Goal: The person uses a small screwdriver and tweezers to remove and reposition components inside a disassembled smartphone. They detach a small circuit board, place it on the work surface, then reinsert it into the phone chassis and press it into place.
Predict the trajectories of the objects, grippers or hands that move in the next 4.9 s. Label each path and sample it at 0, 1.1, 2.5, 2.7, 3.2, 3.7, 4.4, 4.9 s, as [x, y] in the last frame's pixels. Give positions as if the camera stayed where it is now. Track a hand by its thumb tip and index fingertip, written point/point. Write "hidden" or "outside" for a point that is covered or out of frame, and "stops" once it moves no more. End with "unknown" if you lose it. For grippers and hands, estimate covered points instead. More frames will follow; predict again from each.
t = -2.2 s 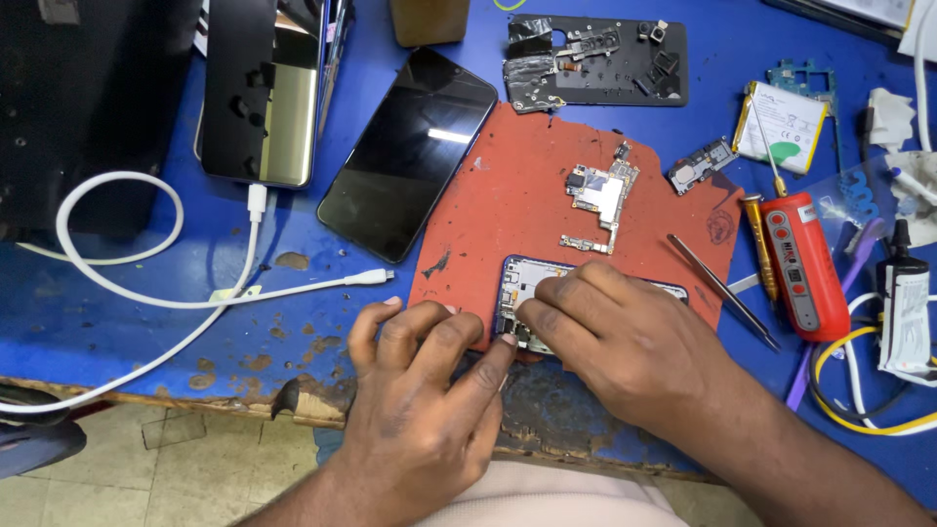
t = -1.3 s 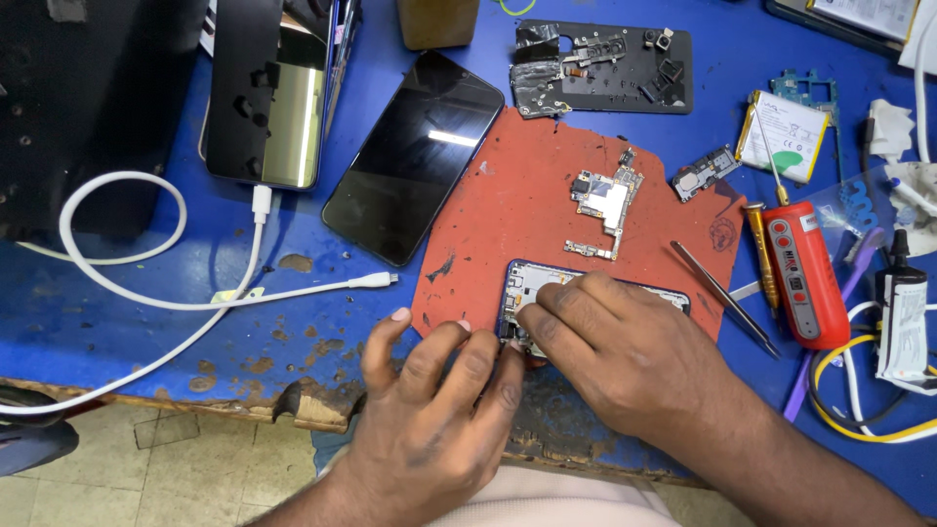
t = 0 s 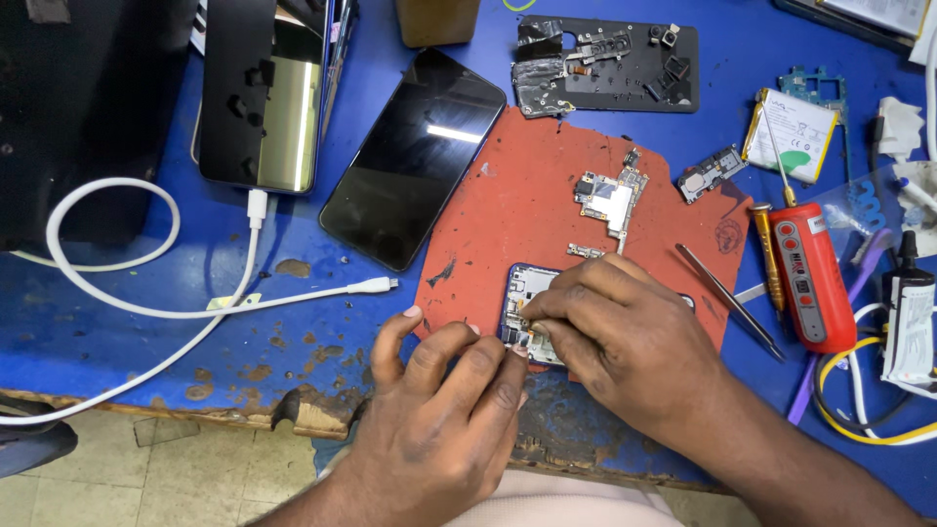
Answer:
small gold screwdriver: [769, 261] [769, 261] [769, 261] [769, 261] [787, 249] [836, 246] [589, 316] [530, 318]
red electric rotary tool: [811, 277] [811, 277] [811, 277] [811, 277] [855, 246] [829, 245] stops
left hand: [511, 407]/[512, 362] [496, 392]/[503, 357] [518, 405]/[532, 365] [524, 397]/[538, 363] [703, 322]/[761, 297] [564, 234]/[572, 216] [491, 278]/[511, 258] [518, 302]/[525, 270]
right hand: [544, 328]/[533, 309] [548, 338]/[538, 316] outside [876, 301]/[879, 277] [828, 292]/[864, 234] [835, 276]/outside [563, 321]/[597, 267] [527, 342]/[518, 324]

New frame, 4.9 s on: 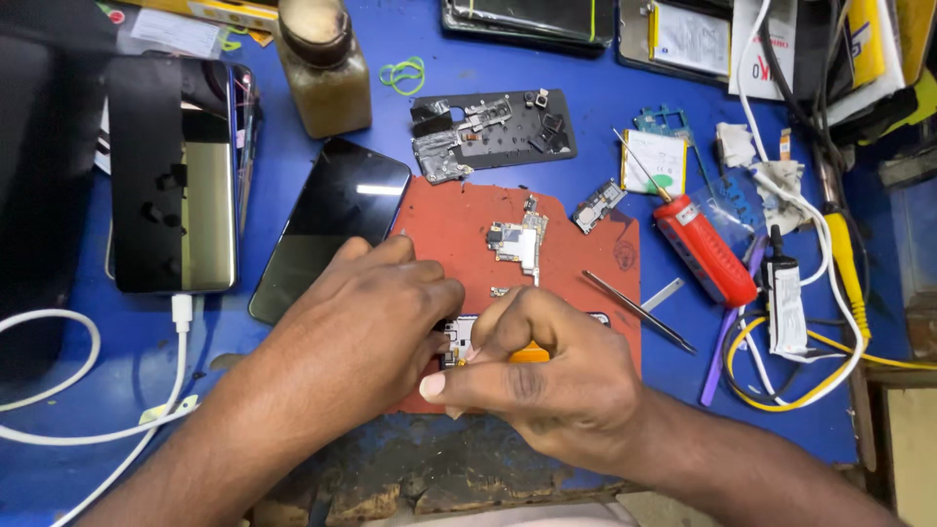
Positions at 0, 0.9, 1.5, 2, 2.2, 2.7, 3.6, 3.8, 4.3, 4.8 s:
small gold screwdriver: [463, 366] [467, 366] [467, 365] [467, 363] [467, 363] [469, 364] [472, 369] [471, 363] [495, 350] [489, 349]
left hand: [440, 358]/[441, 329] [424, 346]/[423, 332] [423, 353]/[421, 337] [420, 345]/[419, 337] [417, 342]/[422, 334] [421, 347]/[420, 336] stops
right hand: [448, 395]/[428, 385] [461, 384]/[439, 382] [486, 385]/[440, 397] [461, 384]/[438, 381] [491, 374]/[440, 369] [487, 374]/[445, 370] [472, 369]/[433, 374] [455, 392]/[445, 368] [496, 367]/[480, 337] [483, 370]/[470, 332]

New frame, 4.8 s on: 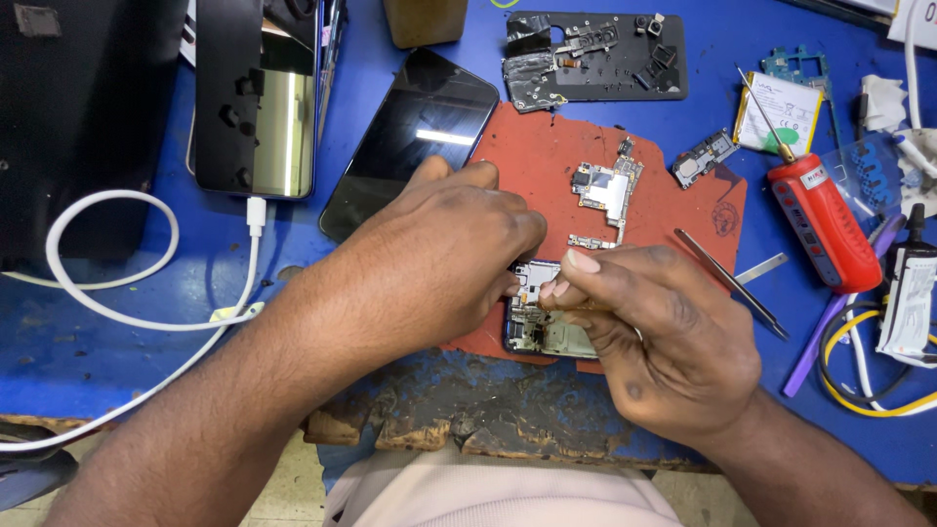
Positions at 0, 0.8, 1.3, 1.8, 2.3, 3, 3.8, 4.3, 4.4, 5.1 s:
small gold screwdriver: [564, 297] [547, 306] [548, 306] [571, 300] hidden hidden [565, 297] [567, 299] [552, 306] [549, 309]
right hand: [574, 310]/[580, 259] [560, 315]/[550, 279] [579, 316]/[555, 284] [587, 307]/[585, 259] [588, 339]/[551, 332] [594, 318]/[559, 302] [594, 313]/[579, 271] [574, 312]/[578, 265] [573, 315]/[556, 281] [576, 330]/[564, 293]

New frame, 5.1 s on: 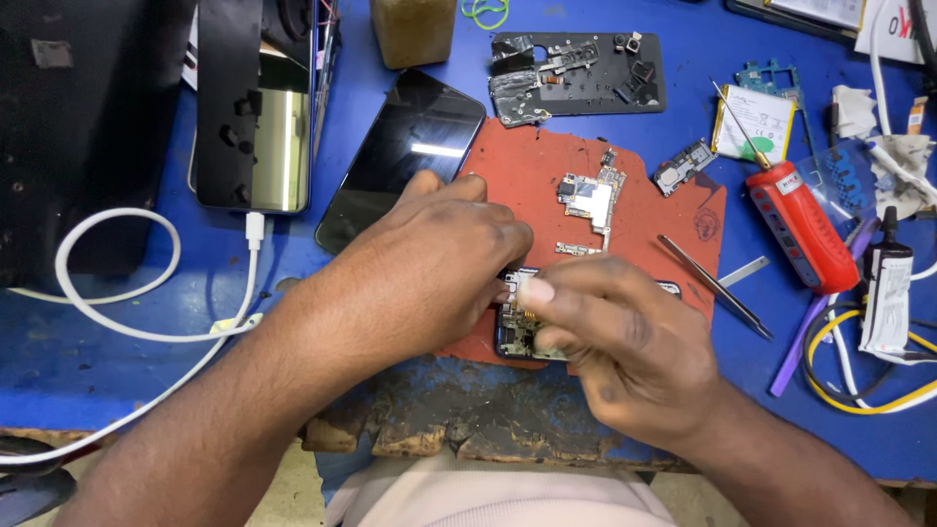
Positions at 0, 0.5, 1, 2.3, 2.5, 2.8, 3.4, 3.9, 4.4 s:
small gold screwdriver: [530, 312] [549, 308] [584, 291] [522, 326] [527, 336] [552, 327] [554, 329] [555, 330] hidden
right hand: [558, 332]/[541, 296] [561, 317]/[566, 274] [578, 303]/[591, 232] [543, 336]/[538, 302] [529, 352]/[546, 318] [550, 355]/[564, 330] [561, 373]/[531, 329] [528, 356]/[544, 311] [523, 363]/[533, 338]

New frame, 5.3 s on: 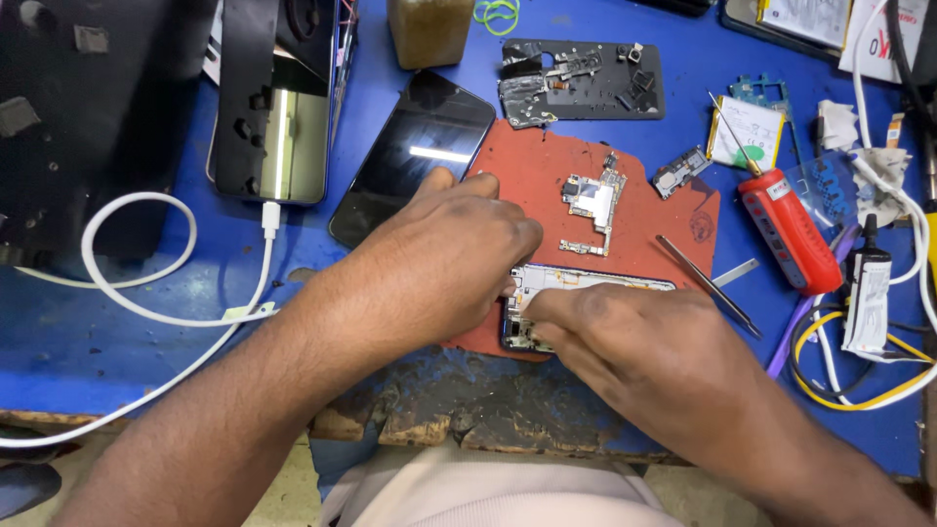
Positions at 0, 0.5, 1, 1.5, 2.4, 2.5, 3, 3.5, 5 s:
small gold screwdriver: hidden [586, 303] [625, 379] [594, 381] [589, 374] [589, 374] [603, 368] [565, 330] [620, 363]
left hand: [501, 285]/[505, 269] [503, 284]/[501, 276] [528, 290]/[537, 265] [504, 375]/[523, 332] [501, 364]/[526, 314] [497, 367]/[525, 314] [503, 357]/[519, 310] [491, 362]/[511, 308] [513, 375]/[546, 322]
right hand: [541, 342]/[542, 314] [564, 320]/[568, 253] [604, 364]/[593, 329] [580, 369]/[560, 321] [573, 361]/[553, 311] [571, 358]/[551, 308] [569, 331]/[563, 294] [538, 332]/[525, 281] [591, 341]/[582, 309]

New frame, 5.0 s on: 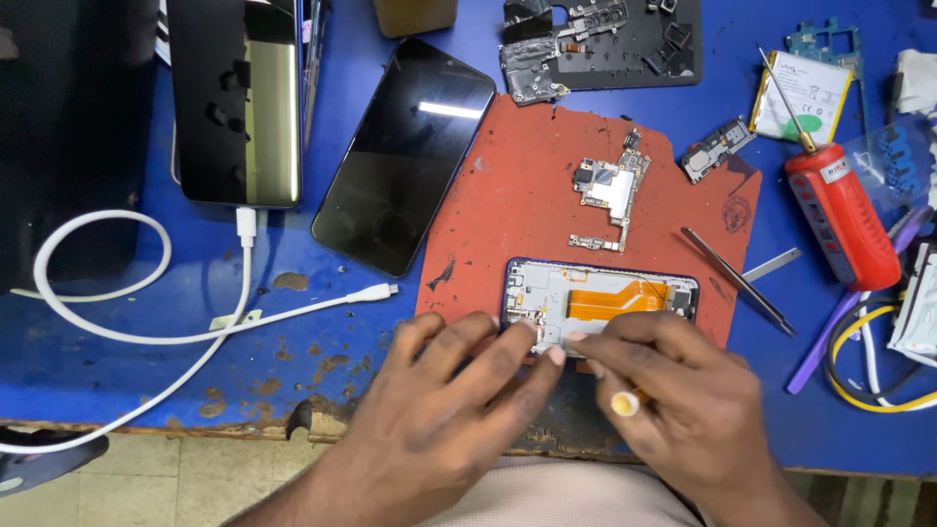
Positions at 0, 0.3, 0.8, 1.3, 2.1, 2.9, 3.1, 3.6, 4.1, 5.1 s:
small gold screwdriver: [627, 401] [609, 406] [592, 405] [587, 407] [581, 407] [596, 408] [609, 410] [683, 396] [656, 403] [654, 404]
open phone chassis with orange flex cable: [599, 312] [599, 312] [599, 312] [599, 312] [599, 312] [599, 312] [599, 312] [610, 326] [616, 320] [616, 320]
left hand: [505, 414]/[543, 358] [501, 392]/[525, 343] [494, 376]/[516, 323] [490, 388]/[514, 342] [496, 378]/[514, 323] [494, 387]/[521, 328] [497, 388]/[530, 328] [498, 387]/[531, 334] [488, 383]/[530, 330] [501, 372]/[535, 326]
right hand: [596, 371]/[586, 337] [587, 382]/[567, 335] [578, 382]/[553, 333] [581, 391]/[544, 333] [575, 381]/[539, 333] [585, 379]/[552, 330] [590, 381]/[565, 326] [620, 394]/[571, 348] [614, 397]/[554, 351] [614, 404]/[550, 349]

